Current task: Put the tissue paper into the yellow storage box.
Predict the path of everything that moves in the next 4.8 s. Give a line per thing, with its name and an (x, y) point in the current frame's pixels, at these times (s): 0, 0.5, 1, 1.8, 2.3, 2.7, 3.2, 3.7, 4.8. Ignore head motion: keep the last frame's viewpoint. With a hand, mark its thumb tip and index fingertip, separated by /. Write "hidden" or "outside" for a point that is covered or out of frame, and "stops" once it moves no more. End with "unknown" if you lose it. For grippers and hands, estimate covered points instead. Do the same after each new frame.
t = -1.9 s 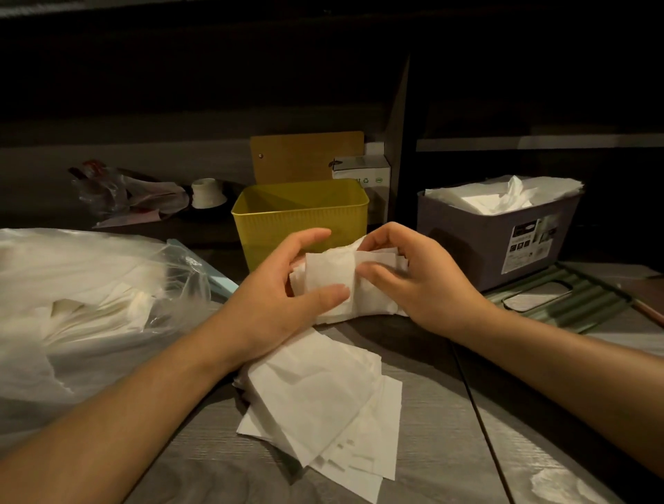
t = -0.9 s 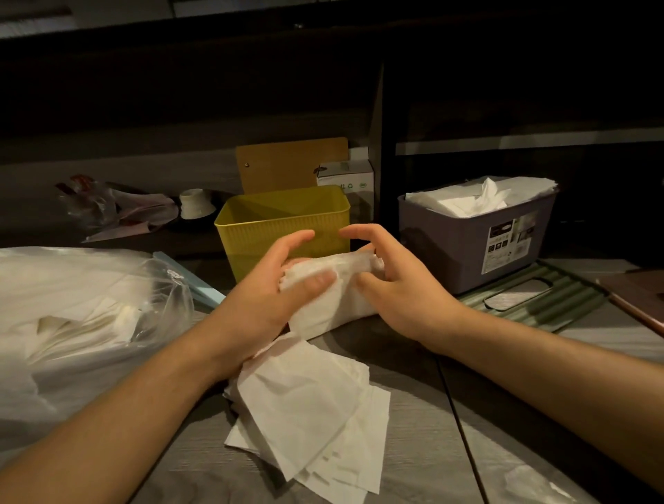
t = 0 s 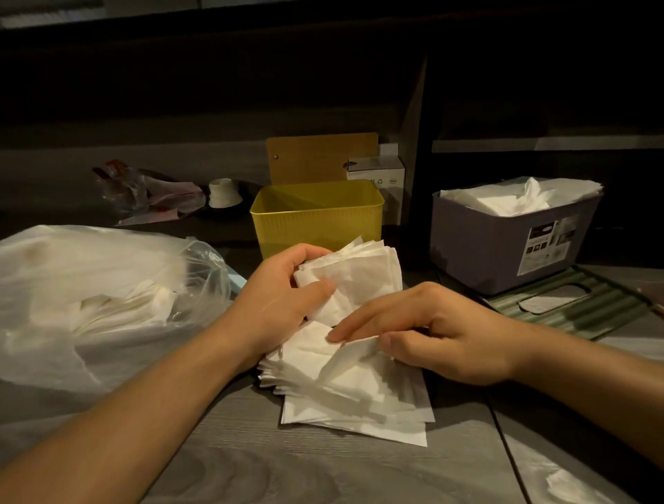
loose white tissue sheets: (348, 385) (340, 378) (341, 382) (342, 378) (354, 373) (354, 373) (354, 373) (354, 373) (337, 365)
left hand: (334, 281)/(342, 260) (335, 288)/(343, 261) (332, 287)/(344, 260) (330, 286)/(346, 262) (326, 274)/(346, 265) (344, 267)/(347, 236) (330, 279)/(333, 221) (340, 250)/(348, 225) (334, 287)/(334, 248)
right hand: (375, 330)/(338, 335) (363, 390)/(335, 353) (371, 367)/(336, 341) (369, 354)/(332, 332) (390, 265)/(377, 244) (387, 269)/(377, 251) (379, 272)/(372, 218) (385, 284)/(365, 211) (367, 363)/(337, 338)

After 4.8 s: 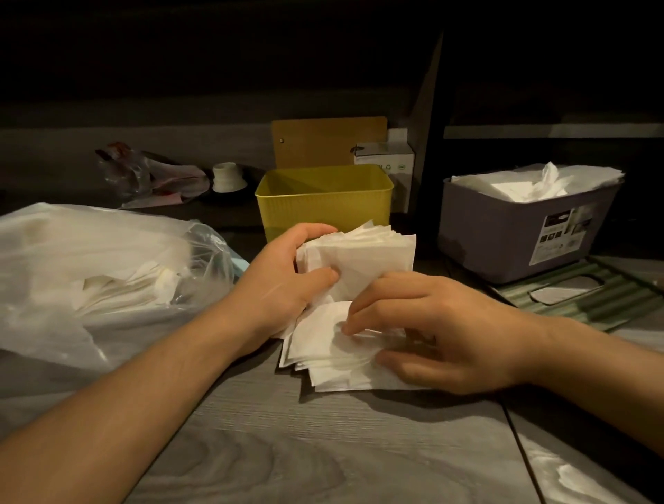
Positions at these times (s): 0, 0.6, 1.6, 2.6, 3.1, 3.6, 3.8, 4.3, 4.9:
stack of white tissues: (358, 262) (356, 261) (358, 271) (360, 270) (365, 271) (362, 267) (350, 261) (362, 269) (369, 273)
loose white tissue sheets: (342, 351) (345, 349) (391, 351) (391, 351) (391, 351) (391, 351) (391, 351) (384, 285) hidden
left hand: (340, 273)/(341, 233) (339, 274)/(343, 233) (333, 262)/(341, 227) (373, 288)/(358, 216) (361, 287)/(349, 200) (347, 274)/(337, 203) (338, 270)/(329, 207) (330, 249)/(341, 217) (357, 280)/(350, 220)
right hand: (373, 350)/(343, 324) (368, 353)/(342, 319) (408, 271)/(381, 228) (386, 262)/(381, 227) (389, 276)/(360, 223) (396, 246)/(378, 212) (380, 330)/(345, 291) (387, 276)/(376, 256) (398, 251)/(387, 237)

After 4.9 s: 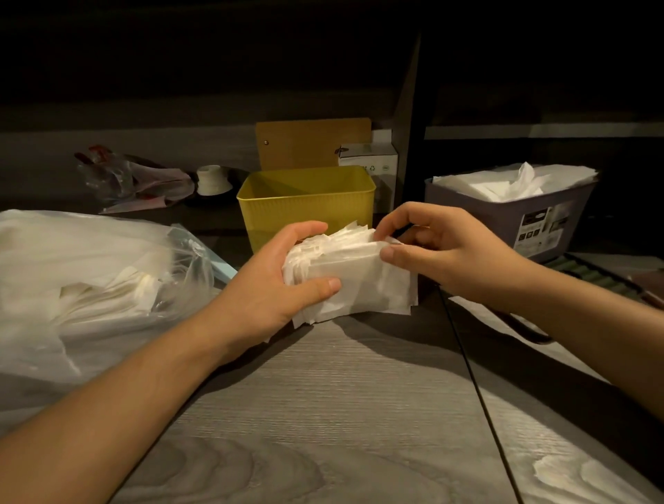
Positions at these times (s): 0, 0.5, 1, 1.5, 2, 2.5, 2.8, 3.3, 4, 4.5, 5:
stack of white tissues: (351, 274) (353, 273) (350, 275) (349, 277) (325, 268) (330, 256) (332, 268) (343, 281) (348, 276) (350, 261) (350, 274)
left hand: (339, 281)/(331, 221) (334, 287)/(333, 225) (336, 291)/(333, 224) (334, 281)/(331, 226) (325, 276)/(330, 227) (334, 268)/(327, 236) (323, 261)/(322, 234) (341, 237)/(338, 228) (325, 287)/(337, 214) (328, 284)/(322, 184) (329, 289)/(320, 193)
right hand: (378, 252)/(368, 238) (372, 233)/(361, 240) (365, 242)/(360, 238) (399, 192)/(384, 175) (361, 279)/(334, 271) (349, 307)/(299, 296) (371, 304)/(325, 313) (365, 268)/(346, 239) (375, 272)/(370, 192) (384, 267)/(365, 196) (366, 275)/(354, 214)

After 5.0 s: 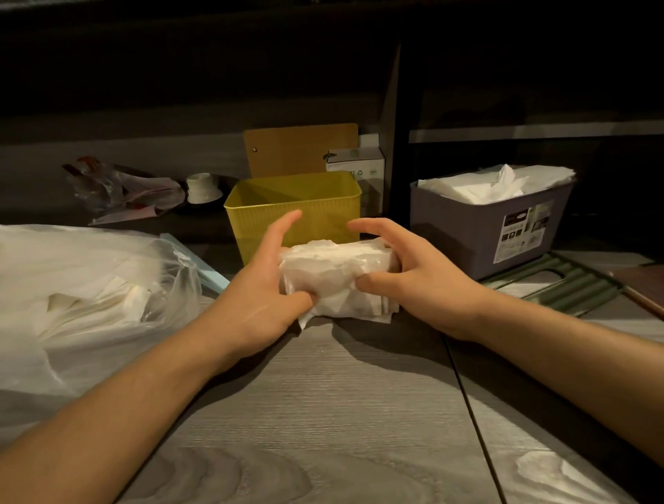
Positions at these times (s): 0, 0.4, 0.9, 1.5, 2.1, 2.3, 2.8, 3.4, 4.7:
stack of white tissues: (338, 279) (333, 248) (346, 276) (337, 286) (343, 285) (341, 286) (341, 291) (340, 258) (265, 198)
yellow storage box: (294, 211) (294, 211) (294, 211) (294, 211) (294, 211) (294, 211) (294, 211) (294, 211) (283, 223)
left hand: (318, 294)/(306, 200) (321, 256)/(313, 221) (335, 280)/(311, 200) (322, 242)/(298, 196) (339, 305)/(315, 206) (317, 299)/(319, 206) (335, 297)/(325, 220) (334, 273)/(329, 245) (217, 207)/(226, 201)
right hand: (353, 280)/(340, 219) (344, 276)/(349, 207) (333, 270)/(346, 146) (352, 291)/(342, 205) (349, 273)/(353, 256) (354, 292)/(349, 209) (358, 299)/(352, 196) (343, 261)/(354, 209) (272, 192)/(284, 201)

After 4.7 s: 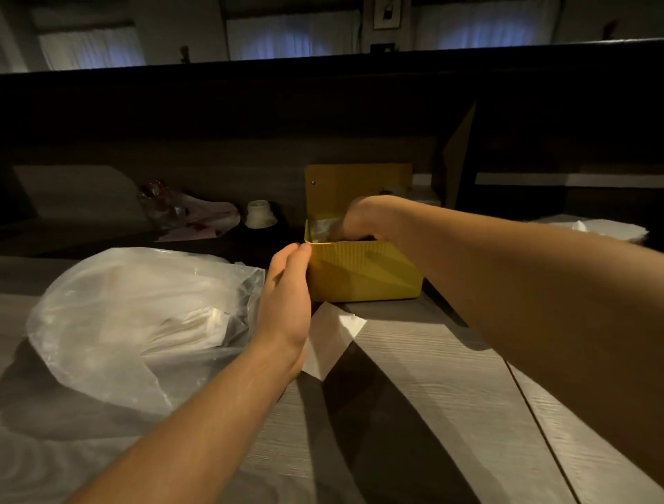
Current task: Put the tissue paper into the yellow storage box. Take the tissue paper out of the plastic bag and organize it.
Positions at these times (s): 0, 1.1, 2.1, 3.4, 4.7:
stack of white tissues: (326, 230) hidden (348, 232) stops
yellow storage box: (363, 262) (376, 260) (381, 243) stops
clear plastic bag of tissues: (145, 322) (145, 322) (145, 322) (184, 277) (183, 308)
single white tissue sheet: (332, 338) (332, 338) (332, 338) (330, 341) (367, 398)
left hand: (302, 243)/(306, 236) (304, 247)/(307, 240) (301, 412)/(328, 392) (287, 385)/(306, 376) (360, 344)/(354, 393)
right hand: (339, 227)/(346, 235) (337, 252)/(324, 247) (222, 322)/(170, 324) (170, 268)/(184, 267) (427, 301)/(422, 293)

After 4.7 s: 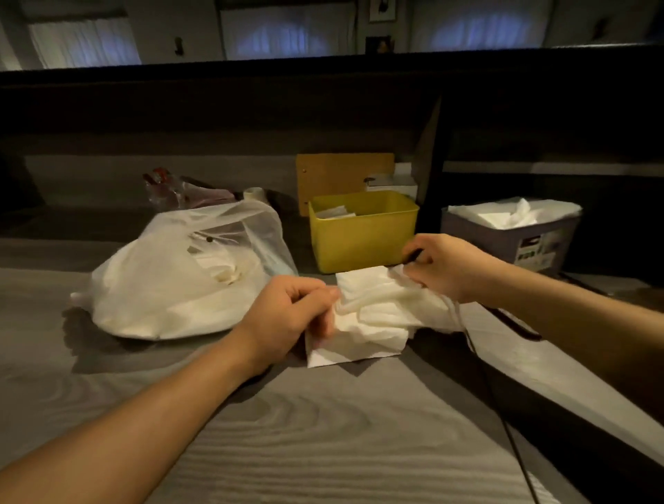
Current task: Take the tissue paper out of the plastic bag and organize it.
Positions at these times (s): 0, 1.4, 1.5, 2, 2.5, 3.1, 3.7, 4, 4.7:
single white tissue sheet: (348, 348) (298, 367) stops
small stack of white tissues: (399, 296) (381, 273) (376, 265) (366, 270) (362, 272) (353, 270) (378, 274) (377, 273) (374, 268)
loose white tissue sheets: (379, 320) (391, 353) (391, 353) (391, 353) (388, 350) (385, 354) stops
left hand: (338, 293)/(333, 331) (370, 272)/(364, 219) (366, 265)/(361, 216) (360, 273)/(362, 236) (360, 273)/(364, 238) (359, 271)/(360, 239) (368, 277)/(367, 223) (373, 280)/(355, 217) (360, 272)/(355, 228)
right hand: (399, 267)/(396, 262) (407, 274)/(391, 226) (407, 269)/(391, 227) (383, 311)/(383, 304) (409, 289)/(405, 298) (407, 243)/(386, 228) (396, 278)/(391, 219) (390, 288)/(385, 223) (412, 350)/(371, 320)

